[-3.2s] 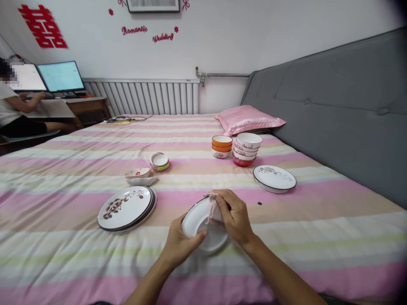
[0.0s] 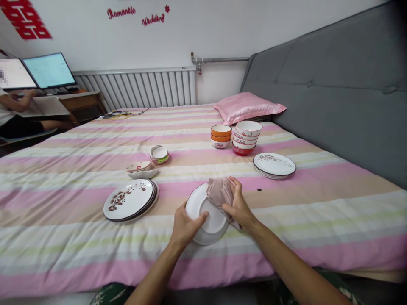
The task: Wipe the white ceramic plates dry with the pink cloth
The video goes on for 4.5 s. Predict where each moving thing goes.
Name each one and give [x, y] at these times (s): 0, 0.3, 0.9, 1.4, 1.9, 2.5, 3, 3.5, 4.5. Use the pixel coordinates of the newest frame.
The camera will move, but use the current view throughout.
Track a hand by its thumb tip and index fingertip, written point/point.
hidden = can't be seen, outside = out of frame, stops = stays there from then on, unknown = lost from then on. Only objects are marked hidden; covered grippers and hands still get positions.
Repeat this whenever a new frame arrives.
pink cloth: [221, 195] [222, 197] [221, 197] [224, 200] [216, 197] [216, 199] [200, 213] [207, 198] [221, 203]
left hand: [207, 211]/[199, 196] [207, 210]/[199, 198] [210, 213]/[199, 195] [209, 210]/[200, 197] [211, 211]/[202, 196] [206, 208]/[204, 196] [192, 212]/[205, 203] [194, 220]/[208, 200] [183, 198]/[196, 194]
right hand: [223, 203]/[229, 178] [232, 195]/[227, 178] [235, 181]/[232, 181] [237, 181]/[235, 192] [216, 202]/[218, 181] [212, 208]/[216, 183] [202, 233]/[192, 213] [208, 210]/[202, 191] [221, 203]/[223, 189]

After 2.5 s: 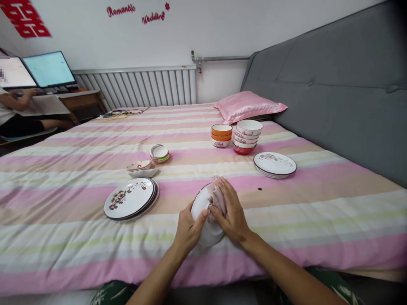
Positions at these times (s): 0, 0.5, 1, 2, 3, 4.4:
pink cloth: [216, 197] [201, 212] [208, 197] [221, 202] [193, 220] [222, 191]
left hand: [207, 207]/[205, 195] [193, 211]/[206, 202] [195, 219]/[209, 199] [184, 196]/[196, 193] [182, 196]/[194, 195] [211, 212]/[203, 193]
right hand: [213, 207]/[216, 182] [202, 232]/[192, 212] [208, 209]/[203, 190] [222, 202]/[223, 188] [193, 231]/[184, 212] [226, 183]/[218, 178]

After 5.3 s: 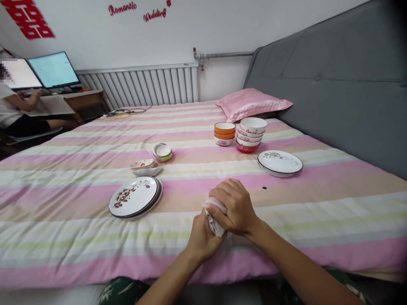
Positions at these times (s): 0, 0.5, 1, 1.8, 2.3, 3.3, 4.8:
white ceramic plate with dark rim: [219, 217] [222, 215] [237, 197] [223, 203] [221, 210] [235, 200] [220, 211]
pink cloth: [215, 215] [225, 200] [254, 185] [242, 195] [228, 203] [253, 186] [219, 199]
left hand: [226, 226]/[221, 222] [230, 228]/[220, 203] [230, 218]/[231, 220] [212, 208]/[215, 199] [222, 212]/[225, 204] [216, 208]/[218, 213] [216, 207]/[217, 214]
right hand: [206, 207]/[211, 202] [223, 184]/[226, 194] [257, 166]/[247, 172] [249, 176]/[239, 186] [226, 189]/[226, 193] [260, 168]/[246, 178] [212, 209]/[210, 191]

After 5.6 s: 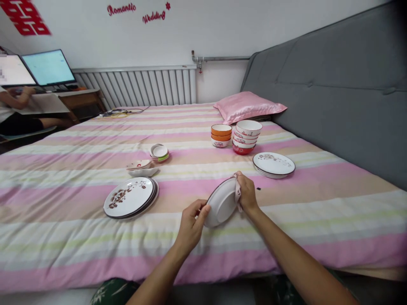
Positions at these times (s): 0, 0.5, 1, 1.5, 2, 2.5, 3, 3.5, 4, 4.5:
white ceramic plate with dark rim: [221, 202] [226, 196] [221, 197] [220, 204] [214, 214] [219, 207] [224, 197] [222, 196] [217, 204] [214, 213]
pink cloth: [238, 189] [243, 194] [240, 200] [233, 191] [209, 207] [228, 195] [243, 194] [241, 197] [233, 192] [213, 207]
left hand: [209, 205]/[212, 210] [216, 220]/[218, 217] [204, 203]/[209, 200] [207, 207]/[213, 208] [213, 210]/[214, 219] [211, 209]/[215, 213] [216, 215]/[213, 209] [207, 205]/[211, 202] [207, 207]/[213, 201] [212, 211]/[214, 219]
right hand: [239, 173]/[236, 185] [247, 175]/[240, 180] [245, 178]/[237, 184] [237, 175]/[233, 186] [208, 195]/[214, 199] [227, 176]/[226, 187] [244, 172]/[241, 182] [244, 173]/[237, 181] [238, 170]/[231, 186] [206, 196]/[215, 199]

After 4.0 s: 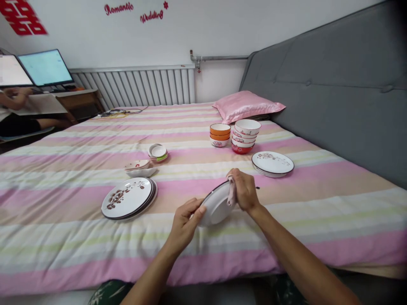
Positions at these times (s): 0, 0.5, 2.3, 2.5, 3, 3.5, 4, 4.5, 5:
white ceramic plate with dark rim: [216, 204] [212, 213] [215, 200] [214, 203] [216, 209] [212, 206] [206, 206] [207, 210] [208, 199]
pink cloth: [231, 191] [211, 207] [237, 199] [237, 197] [227, 199] [207, 187] [210, 182] [205, 190] [190, 207]
left hand: [205, 207]/[212, 200] [210, 211]/[212, 219] [201, 207]/[202, 203] [200, 209]/[204, 202] [212, 215]/[216, 206] [204, 206]/[209, 199] [198, 202]/[204, 195] [205, 209]/[210, 205] [183, 204]/[191, 203]
right hand: [236, 170]/[229, 186] [204, 196]/[213, 199] [241, 175]/[233, 184] [240, 173]/[233, 188] [229, 178]/[226, 190] [203, 200]/[197, 182] [209, 197]/[216, 173] [214, 198]/[205, 181] [200, 217]/[188, 206]

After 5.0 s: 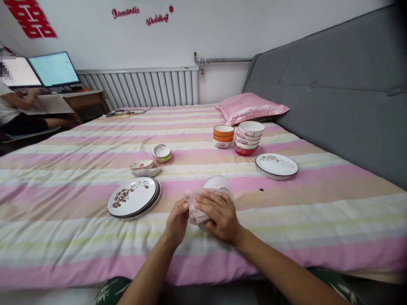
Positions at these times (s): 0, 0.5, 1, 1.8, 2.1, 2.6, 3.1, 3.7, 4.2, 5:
white ceramic plate with dark rim: [214, 199] [209, 203] [208, 204] [207, 210] [206, 209] [202, 208] [201, 212] [203, 210] stops
pink cloth: [196, 206] [193, 231] [207, 249] [212, 194] [214, 190] [218, 194] [215, 205] [208, 228] [212, 208] [201, 206]
left hand: [190, 203]/[198, 203] [198, 200]/[192, 205] [202, 205]/[199, 197] [209, 216]/[211, 197] [207, 214]/[206, 192] [198, 206]/[196, 194] [193, 199]/[195, 197] [191, 197]/[194, 197] [186, 193]/[196, 194] [186, 193]/[197, 193]
right hand: [207, 216]/[194, 205] [200, 242]/[188, 238] [214, 252]/[214, 251] [220, 210]/[209, 194] [229, 204]/[213, 187] [227, 207]/[217, 183] [223, 213]/[216, 197] [213, 250]/[204, 222] [224, 220]/[209, 196] [210, 218]/[197, 204]

